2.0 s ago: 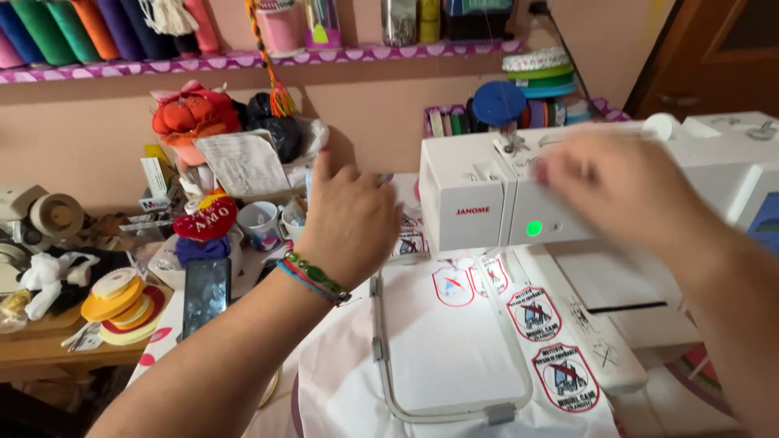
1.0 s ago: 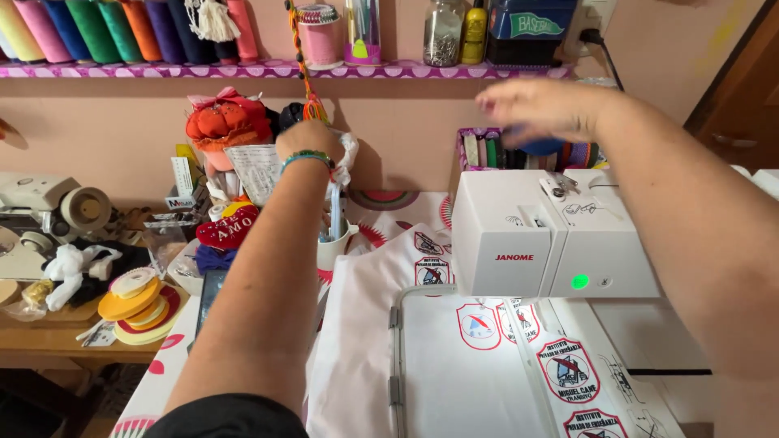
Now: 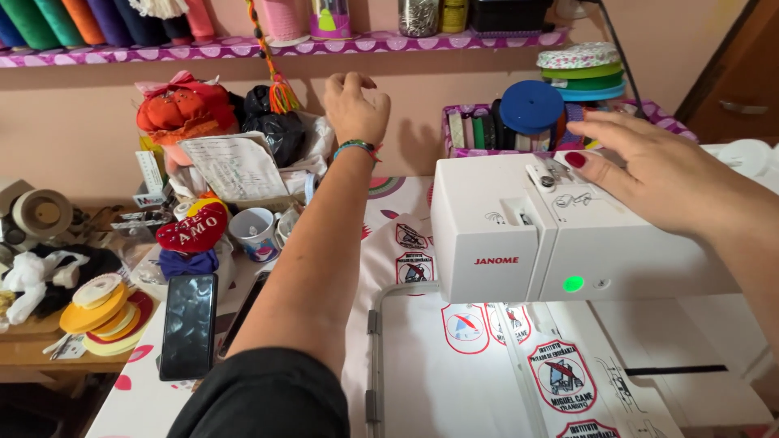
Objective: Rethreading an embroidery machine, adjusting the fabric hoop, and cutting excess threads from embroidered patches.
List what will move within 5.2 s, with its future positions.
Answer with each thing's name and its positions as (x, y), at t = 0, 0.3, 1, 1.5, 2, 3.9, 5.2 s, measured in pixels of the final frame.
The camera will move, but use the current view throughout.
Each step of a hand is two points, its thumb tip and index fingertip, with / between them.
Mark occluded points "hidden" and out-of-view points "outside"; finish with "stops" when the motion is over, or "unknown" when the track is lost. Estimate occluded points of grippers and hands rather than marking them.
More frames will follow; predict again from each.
thin dark embroidery thread: (450, 122) (452, 125) (443, 68) (353, 101) (315, 106) (260, 110) (500, 125)
left hand: (378, 99)/(374, 88) (375, 92)/(377, 81) (351, 29)/(425, 16) (262, 62)/(327, 38) (209, 64)/(275, 41) (257, 87)/(259, 102) (471, 85)/(471, 104)
right hand: (583, 163)/(573, 127) (579, 163)/(569, 131) (529, 91)/(521, 69) (422, 82)/(418, 76) (372, 118)/(367, 49) unknown

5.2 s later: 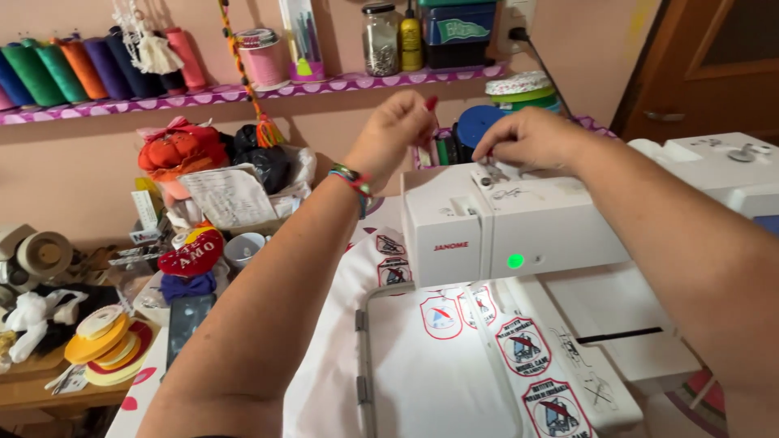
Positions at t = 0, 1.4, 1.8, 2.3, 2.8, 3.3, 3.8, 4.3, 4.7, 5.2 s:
thin dark embroidery thread: (456, 136) (481, 168) (483, 245) (486, 233) (476, 213) (479, 240) (458, 295) (434, 300) (425, 298) (429, 338)
left hand: (429, 107)/(431, 121) (439, 177)/(435, 180) (468, 336)/(479, 321) (462, 300)/(451, 308) (448, 178)/(443, 176) (452, 314)/(454, 312) (434, 335)/(434, 338) (407, 317)/(410, 319) (404, 316)/(408, 318) (414, 354)/(417, 359)
right hand: (493, 156)/(474, 153) (527, 168)/(505, 167) (513, 171)/(501, 165) (512, 174)/(509, 173) (515, 172)/(507, 172) (488, 279)/(490, 285) (493, 301)/(462, 294) (474, 307)/(440, 293) (465, 322)/(448, 304) (454, 359)/(431, 352)

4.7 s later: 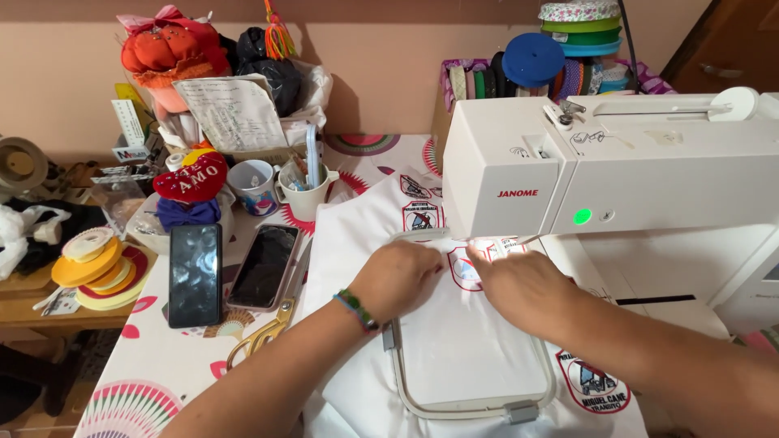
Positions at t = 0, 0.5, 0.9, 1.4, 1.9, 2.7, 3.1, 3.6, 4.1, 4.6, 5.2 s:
thin dark embroidery thread: (456, 249) (464, 293) (479, 281) (563, 88) (553, 72) (559, 70) (554, 73) (570, 85) (550, 66) (554, 53) (547, 57)
left hand: (435, 267)/(438, 269) (451, 310)/(453, 315) (439, 322)/(436, 333) (434, 319)/(433, 328) (426, 314)/(433, 321) (427, 316)/(434, 316) (426, 316)/(431, 316) (426, 316)/(434, 317) (429, 318)/(436, 316) (428, 321)/(433, 319) (434, 323)/(434, 319)
right hand: (496, 278)/(478, 258) (487, 316)/(462, 307) (593, 208)/(566, 200) (576, 59)/(556, 83) (554, 50)/(555, 69) (567, 41)/(564, 60) (562, 47)/(558, 65) (587, 62)/(577, 74) (559, 41)/(553, 61) (567, 17)/(583, 46) (553, 35)/(559, 63)

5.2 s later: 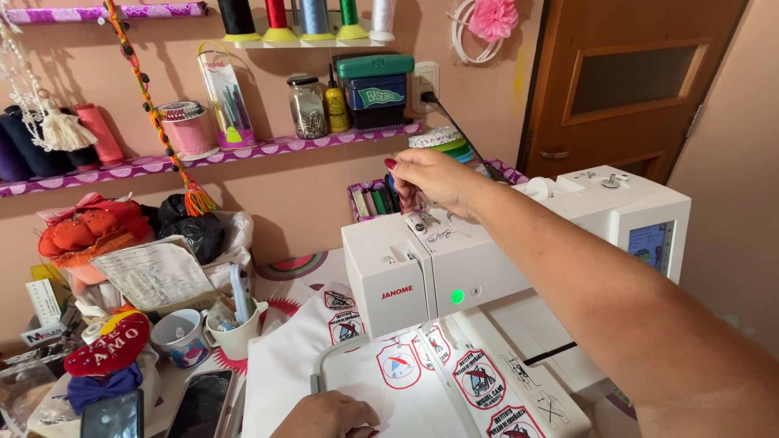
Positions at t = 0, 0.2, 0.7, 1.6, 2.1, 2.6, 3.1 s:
thin dark embroidery thread: (396, 183) (402, 187) (416, 188) (423, 166) (412, 160) (419, 183) (416, 203)
left hand: (372, 432)/(373, 427) (371, 432)/(373, 427) (371, 432)/(374, 427) (369, 434)/(368, 424) (366, 235)/(370, 232) (417, 218)/(412, 213) (403, 205)/(410, 214)
right hand: (392, 169)/(401, 187) (399, 174)/(405, 189) (419, 175)/(420, 186) (429, 146)/(428, 159) (412, 138)/(412, 155) (414, 144)/(412, 159) (422, 189)/(418, 198)

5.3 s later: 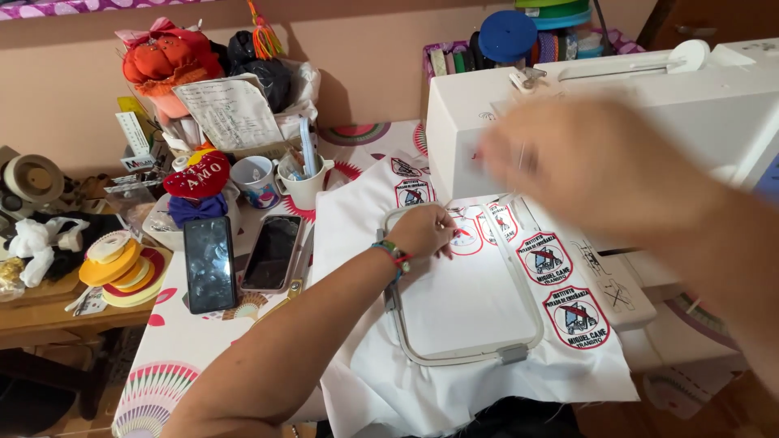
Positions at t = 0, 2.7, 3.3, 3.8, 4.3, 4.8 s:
thin dark embroidery thread: (450, 214) (413, 203) (243, 110) (239, 118) (361, 172) (499, 234)
left hand: (452, 238)/(456, 238) (377, 226)/(380, 271) (233, 107)/(238, 111) (229, 114)/(236, 124) (243, 140)/(245, 138) (467, 257)/(448, 233)

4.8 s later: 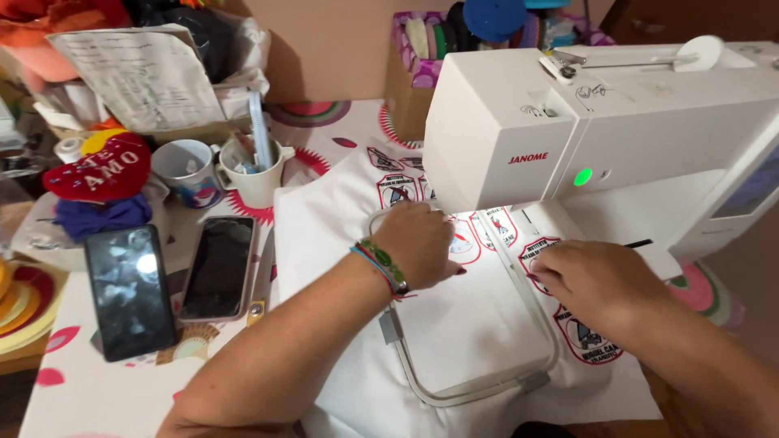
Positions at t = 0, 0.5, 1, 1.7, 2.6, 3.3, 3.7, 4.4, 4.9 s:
thin dark embroidery thread: (493, 241) (462, 220) (465, 220) (463, 221) (456, 216) (456, 214) (454, 214) (584, 27) hidden
left hand: (461, 268)/(436, 240) (463, 264)/(446, 232) (464, 267)/(448, 237) (460, 264)/(445, 237) (458, 267)/(451, 226) (452, 265)/(445, 234) (451, 266)/(446, 229) (436, 269)/(457, 221) (436, 270)/(447, 219)
right hand: (545, 274)/(548, 282) (477, 231)/(488, 229) (481, 234)/(493, 234) (480, 232)/(491, 234) (471, 222)/(483, 227) (474, 222)/(479, 222) (471, 218)/(477, 222) (599, 3)/(601, 1) unknown

